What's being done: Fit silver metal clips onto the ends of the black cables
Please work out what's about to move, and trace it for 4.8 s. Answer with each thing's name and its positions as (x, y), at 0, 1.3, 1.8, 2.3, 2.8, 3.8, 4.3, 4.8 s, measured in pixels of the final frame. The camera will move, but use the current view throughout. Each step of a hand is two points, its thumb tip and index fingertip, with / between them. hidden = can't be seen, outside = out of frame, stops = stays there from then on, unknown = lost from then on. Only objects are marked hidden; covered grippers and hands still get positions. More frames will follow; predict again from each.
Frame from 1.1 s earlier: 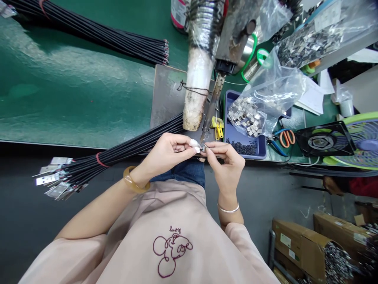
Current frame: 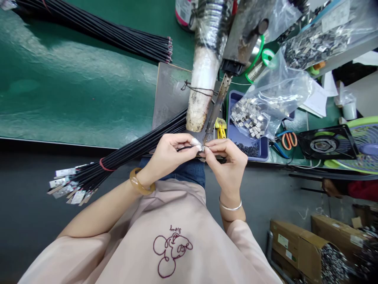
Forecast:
black cable bundle with red band: (127, 153) (128, 155) (123, 154) (124, 155) (124, 149) (142, 124) (137, 129) (125, 130)
small silver metal clip: (203, 148) (203, 149) (205, 153) (205, 152) hidden hidden (200, 166) (200, 166)
left hand: (201, 151)/(201, 151) (203, 152)/(202, 155) (199, 144)/(200, 146) (193, 143)/(198, 141) (146, 150)/(155, 139) (149, 124)/(136, 110) (154, 134)/(151, 132) (182, 138)/(186, 140)
right hand: (206, 150)/(206, 153) (207, 153)/(206, 157) (221, 176)/(221, 173) (142, 154)/(147, 145) (125, 168)/(126, 172) (190, 182)/(183, 167) (216, 161)/(214, 164) unknown

